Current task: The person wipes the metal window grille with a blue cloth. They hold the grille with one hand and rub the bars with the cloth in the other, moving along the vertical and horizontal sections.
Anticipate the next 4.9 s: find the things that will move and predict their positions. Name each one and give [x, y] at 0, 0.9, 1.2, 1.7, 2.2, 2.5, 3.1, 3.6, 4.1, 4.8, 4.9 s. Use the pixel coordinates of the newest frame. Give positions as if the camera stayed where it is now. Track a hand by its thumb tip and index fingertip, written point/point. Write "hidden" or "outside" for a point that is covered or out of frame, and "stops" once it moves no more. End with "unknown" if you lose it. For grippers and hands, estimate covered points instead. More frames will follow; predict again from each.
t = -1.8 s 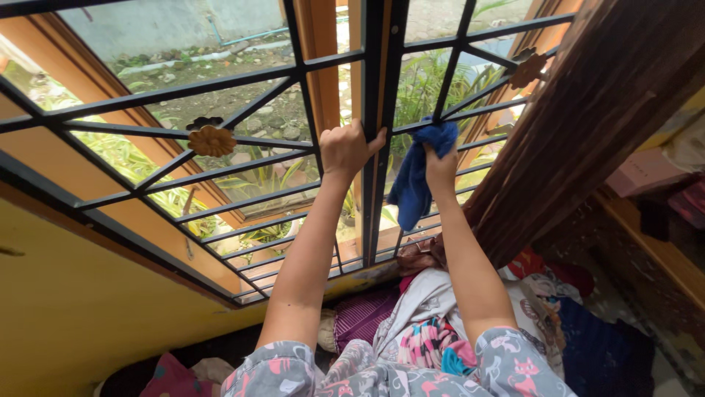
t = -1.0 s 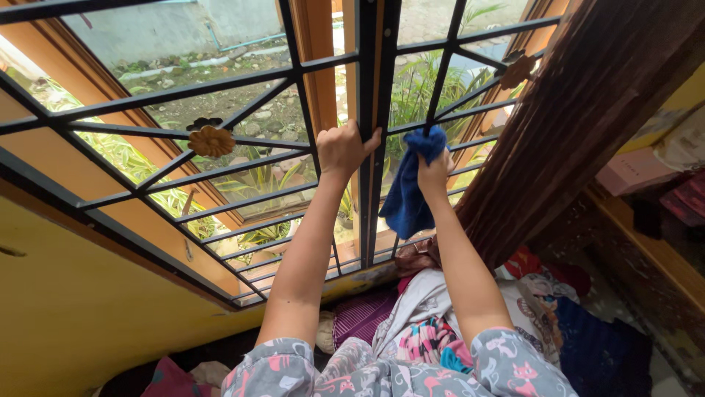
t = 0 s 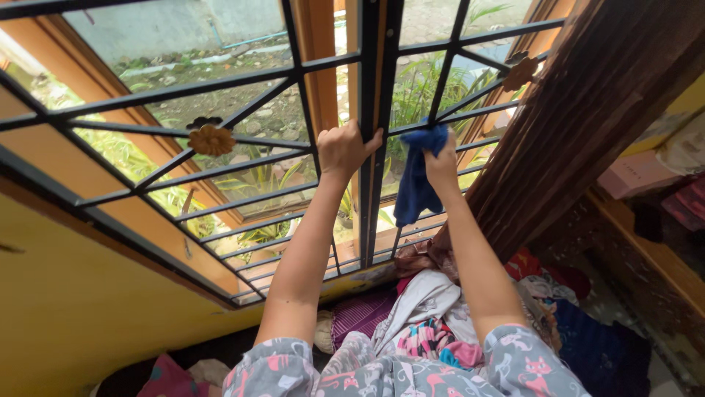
blue cloth: [418, 173] [428, 191] [422, 167] [418, 164] [423, 159] [418, 159] [417, 165] stops
right hand: [425, 148]/[438, 130] [448, 180]/[450, 155] [457, 148]/[479, 134] [415, 150]/[440, 134] [418, 150]/[431, 135] [418, 152]/[435, 138] [420, 156]/[442, 136] [423, 167]/[444, 145] [423, 161]/[436, 145] [420, 143]/[429, 135] [424, 150]/[432, 134]

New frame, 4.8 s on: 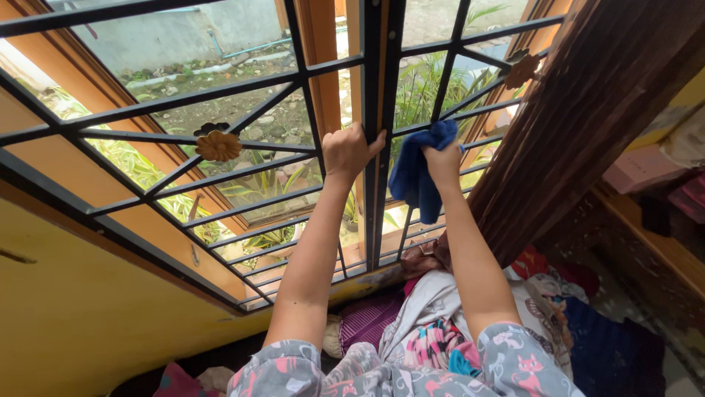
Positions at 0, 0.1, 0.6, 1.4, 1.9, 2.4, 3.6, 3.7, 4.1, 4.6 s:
blue cloth: [418, 165] [417, 168] [477, 100] [445, 172] [469, 171] [470, 168] [481, 168] [476, 161] [494, 161] [463, 174]
right hand: [423, 142]/[431, 134] [427, 149]/[435, 132] [453, 102]/[474, 79] [469, 153]/[473, 136] [480, 139]/[477, 131] [484, 136]/[486, 132] [479, 142]/[475, 131] [457, 154]/[448, 144] [501, 127]/[500, 121] [481, 145]/[474, 131]

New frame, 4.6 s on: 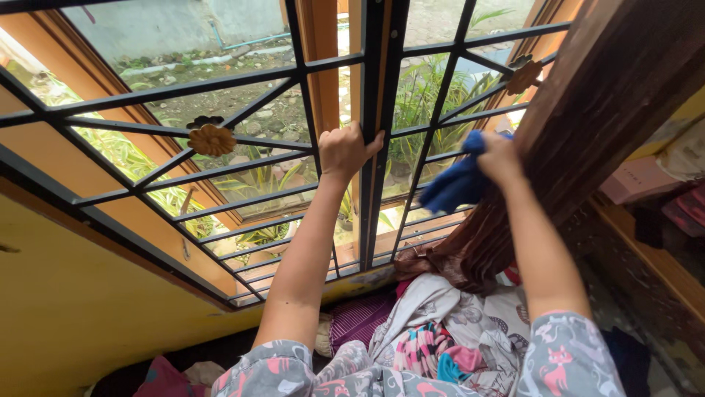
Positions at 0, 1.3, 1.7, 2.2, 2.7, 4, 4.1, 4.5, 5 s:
blue cloth: [460, 179] [456, 178] [498, 181] [478, 186] [441, 195] [443, 197] [453, 195] [466, 184] [476, 179]
right hand: [480, 150]/[474, 136] [486, 157]/[485, 137] [462, 176]/[465, 164] [475, 177]/[471, 164] [434, 178]/[432, 170] [434, 185]/[432, 173] [455, 172]/[456, 161] [422, 194]/[422, 176] [438, 182]/[434, 164]

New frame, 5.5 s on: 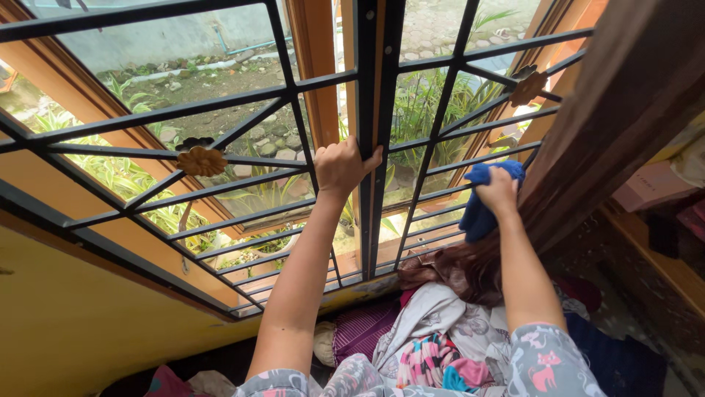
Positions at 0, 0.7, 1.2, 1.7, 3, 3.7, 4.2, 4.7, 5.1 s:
blue cloth: [483, 197] [484, 192] [476, 197] [458, 199] [470, 189] [466, 201] [485, 188] [474, 192] [495, 171]
left hand: [382, 147]/[352, 158] [378, 146]/[349, 156] [377, 145]/[350, 155] [381, 147]/[356, 151] [396, 148]/[357, 102] outside outside unknown
right hand: [473, 182]/[481, 172] [479, 183]/[473, 170] [468, 177]/[472, 170] [447, 189]/[449, 184] [437, 192]/[434, 184] [455, 188]/[454, 183] [460, 186]/[456, 180] [452, 190]/[449, 182] [464, 185]/[467, 181]

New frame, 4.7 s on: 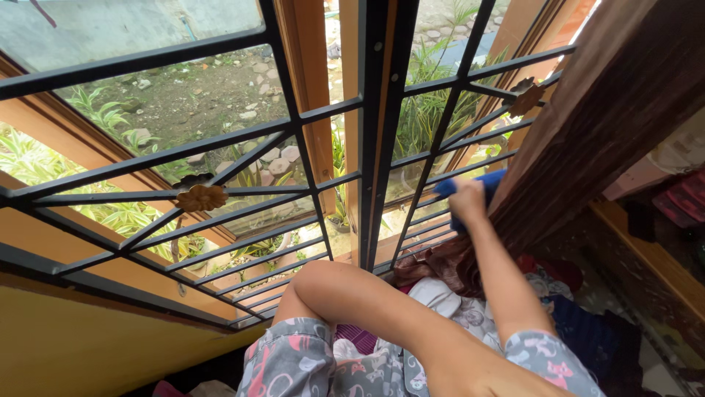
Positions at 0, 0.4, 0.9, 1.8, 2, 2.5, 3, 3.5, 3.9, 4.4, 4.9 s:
blue cloth: [470, 193] [491, 172] [464, 193] [450, 200] [478, 194] [441, 199] [426, 199] [463, 196] [470, 189] [472, 198] [449, 205]
right hand: [448, 192]/[445, 184] [461, 187]/[463, 183] [447, 185]/[451, 178] [432, 198]/[434, 187] [486, 172]/[493, 165] [414, 196]/[421, 188] [425, 210]/[427, 195] [424, 214]/[430, 199] [446, 199]/[460, 183] [455, 207]/[467, 190] [440, 209]/[443, 204]

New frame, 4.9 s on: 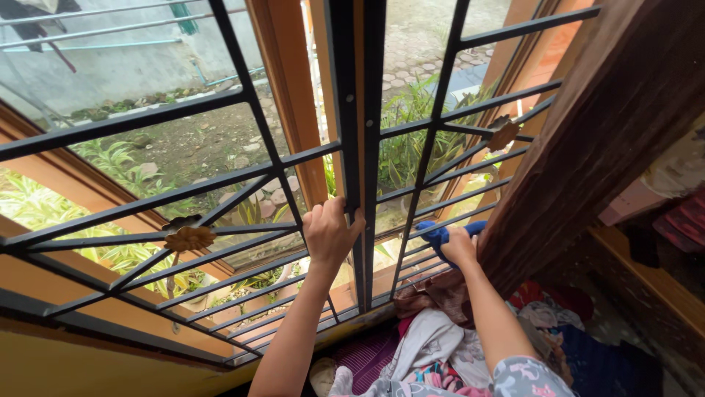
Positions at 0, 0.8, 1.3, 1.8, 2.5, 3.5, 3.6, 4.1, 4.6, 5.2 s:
blue cloth: [445, 237] [425, 241] [448, 232] [450, 227] [421, 242] [438, 242] [421, 248] [407, 259] [420, 234] [427, 240]
right hand: [435, 241]/[438, 235] [422, 249]/[417, 240] [438, 242]/[439, 236] [440, 236]/[441, 227] [426, 246]/[418, 234] [429, 250]/[432, 241] [421, 253]/[419, 244] [409, 262]/[410, 249] [404, 232]/[415, 221] [414, 236]/[424, 228]

